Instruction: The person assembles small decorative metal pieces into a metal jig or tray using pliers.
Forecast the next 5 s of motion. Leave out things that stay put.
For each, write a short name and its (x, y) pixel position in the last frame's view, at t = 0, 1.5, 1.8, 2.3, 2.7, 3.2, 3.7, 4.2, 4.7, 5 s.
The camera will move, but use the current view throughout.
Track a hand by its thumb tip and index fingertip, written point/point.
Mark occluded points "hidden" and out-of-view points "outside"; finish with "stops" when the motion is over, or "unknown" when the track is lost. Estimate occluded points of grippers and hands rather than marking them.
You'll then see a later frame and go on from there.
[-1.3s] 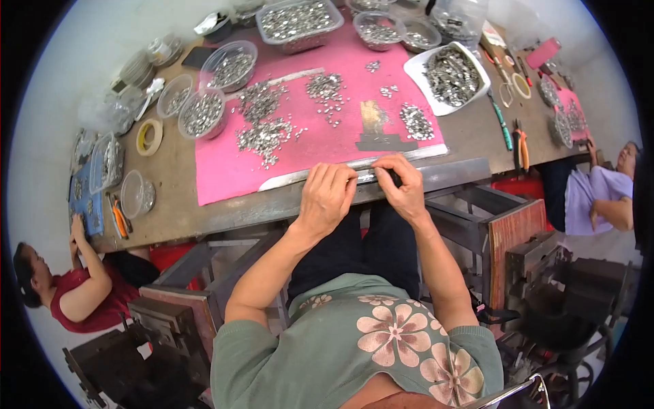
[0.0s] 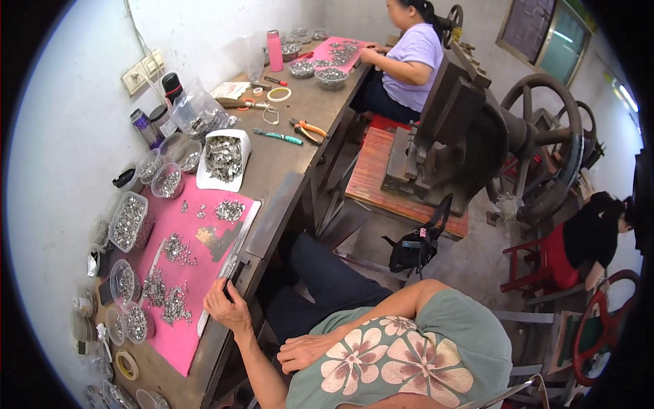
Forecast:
long metal jig: (231, 281) (223, 290) (229, 269) (391, 177) (407, 163) (409, 165) (407, 169) (411, 159) stops
left hand: (227, 283)/(223, 280) (216, 308)/(204, 304) (207, 288)/(199, 280) (368, 167)/(371, 152) (401, 147)/(402, 134) (409, 171)/(403, 155) (410, 197)/(402, 159) (422, 190)/(413, 156) stops
right hand: (299, 376)/(291, 371) (245, 278)/(232, 264) (259, 276)/(254, 250) (410, 199)/(422, 186) (394, 191)/(419, 187) (570, 209)/(581, 215) (543, 196)/(548, 203) (572, 117)/(574, 128) (569, 167)/(573, 170) (573, 113)/(576, 111)

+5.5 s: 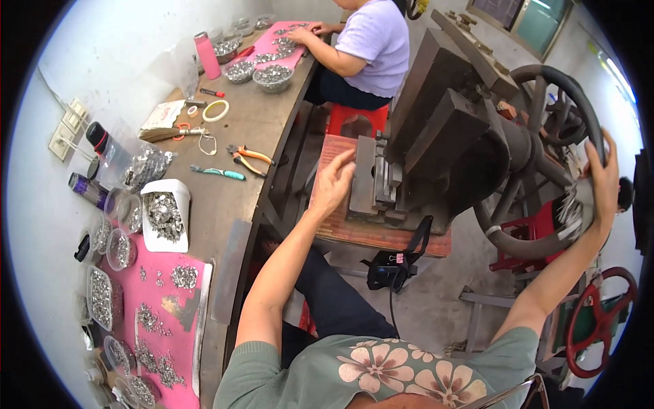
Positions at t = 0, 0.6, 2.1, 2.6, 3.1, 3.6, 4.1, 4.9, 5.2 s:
long metal jig: (381, 176) (383, 181) (210, 335) (211, 331) (209, 346) (207, 348) (207, 347) (211, 342) (213, 343)
large dark press handwheel: (536, 158) (539, 161) outside stops
left hand: (353, 166)/(353, 150) (382, 173)/(387, 144) (216, 348)/(203, 345) (213, 340)/(201, 336) (212, 401)/(206, 392) (214, 351)/(191, 353) (214, 347)/(185, 352) (219, 350)/(198, 353) (219, 349)/(198, 352)
right hand: (588, 141)/(597, 129) (587, 111)/(590, 99) (221, 316)/(202, 316) (223, 324)/(200, 311) (219, 324)/(202, 312) (214, 320)/(202, 313) (182, 307)/(174, 310) (172, 268)/(171, 265) (169, 267)/(168, 264)

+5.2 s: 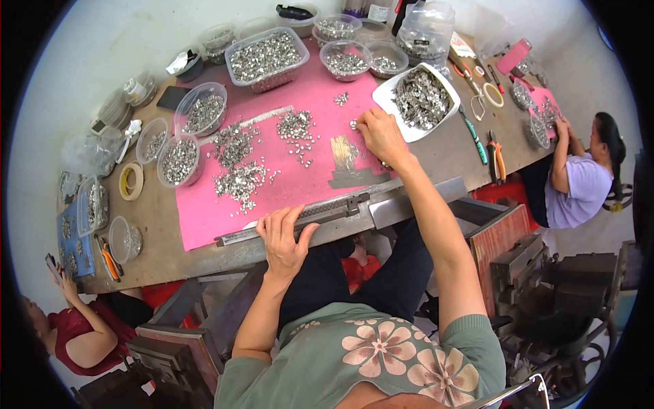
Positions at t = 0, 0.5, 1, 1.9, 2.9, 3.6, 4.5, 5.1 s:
left hand: (315, 226)/(299, 207) (316, 225)/(300, 205) (316, 225)/(301, 205) (357, 177)/(362, 167) (364, 180)/(363, 174) (321, 181)/(320, 179) (330, 207)/(327, 203) (340, 206)/(330, 190)
right hand: (359, 124)/(362, 122) (346, 206)/(351, 202) (350, 199)/(349, 192) (391, 185)/(387, 177) (380, 177)/(379, 171) (370, 189)/(372, 185) (351, 200)/(349, 194) (384, 180)/(382, 174)

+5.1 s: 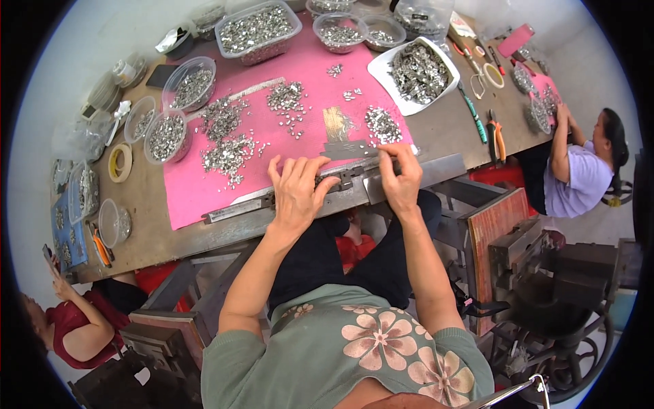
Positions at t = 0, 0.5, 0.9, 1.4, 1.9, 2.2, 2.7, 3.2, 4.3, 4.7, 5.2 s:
long metal jig: (318, 188) (318, 186) (312, 186) (308, 186) (300, 190) (296, 188) (287, 195) stops
left hand: (334, 180)/(325, 163) (310, 182)/(313, 175) (304, 179)/(307, 168) (307, 181)/(309, 168) (312, 176)/(283, 147) (301, 167)/(280, 136) (264, 178)/(262, 166) (266, 167)/(262, 162) (267, 174)/(266, 170) (289, 192)/(286, 187) (271, 171)/(269, 166)
right hand: (382, 153)/(380, 148) (378, 147)/(379, 142) (335, 179)/(337, 176) (329, 180)/(330, 170) (334, 178)/(333, 171) (336, 176)/(334, 170) (311, 154)/(308, 149) (290, 147)/(291, 142) (285, 165)/(284, 160) (303, 179)/(305, 176) (301, 173)/(300, 170)

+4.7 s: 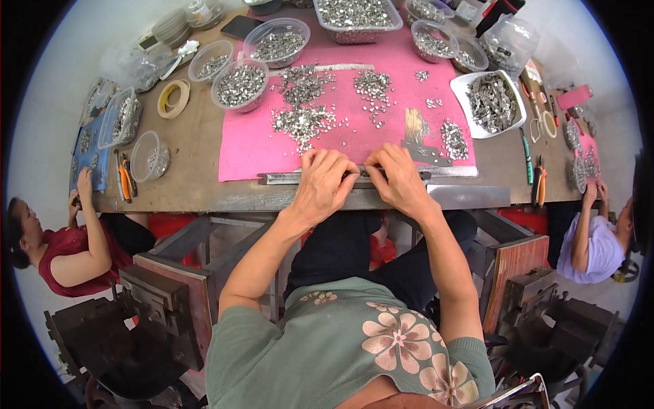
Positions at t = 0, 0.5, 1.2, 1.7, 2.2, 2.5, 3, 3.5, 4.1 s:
left hand: (353, 177)/(351, 171) (339, 151)/(339, 146) (364, 175)/(362, 171) (350, 140)/(349, 117) (331, 163)/(335, 150) (337, 143)/(335, 138) (336, 141)/(334, 138) (334, 139)/(334, 136) (343, 150)/(343, 147)
right hand: (370, 168)/(373, 165) (368, 162)/(370, 159) (379, 173)/(383, 170) (381, 175)/(380, 170) (380, 155)/(377, 148) (354, 134)/(351, 128) (349, 129)/(351, 125) (349, 130)/(351, 126) (367, 137)/(369, 134)

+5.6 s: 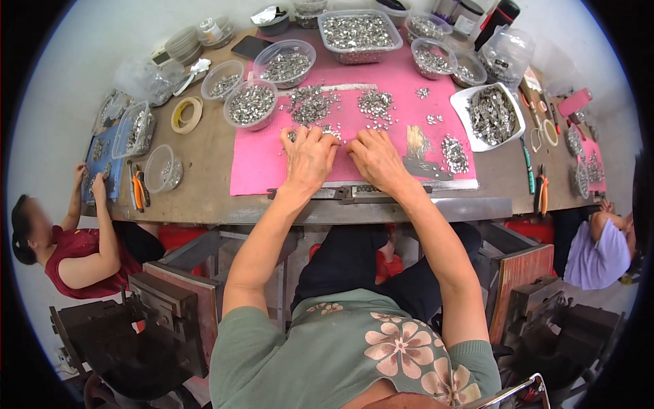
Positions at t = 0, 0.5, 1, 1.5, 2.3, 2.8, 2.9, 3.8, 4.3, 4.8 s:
left hand: (334, 147)/(333, 142) (349, 161)/(346, 159) (349, 163)/(348, 159) (383, 191)/(382, 187) (378, 189)/(378, 181) (367, 196)/(357, 179) (350, 198)/(340, 182) (346, 211)/(336, 202) (346, 199)/(335, 186) (373, 165)/(374, 137)
right hand: (352, 153)/(352, 149) (381, 163)/(380, 159) (373, 161)/(377, 157) (395, 191)/(399, 187) (394, 189)/(397, 182) (412, 193)/(417, 183) (411, 197)/(418, 183) (408, 209)/(416, 197) (409, 202)/(415, 182) (386, 163)/(379, 139)

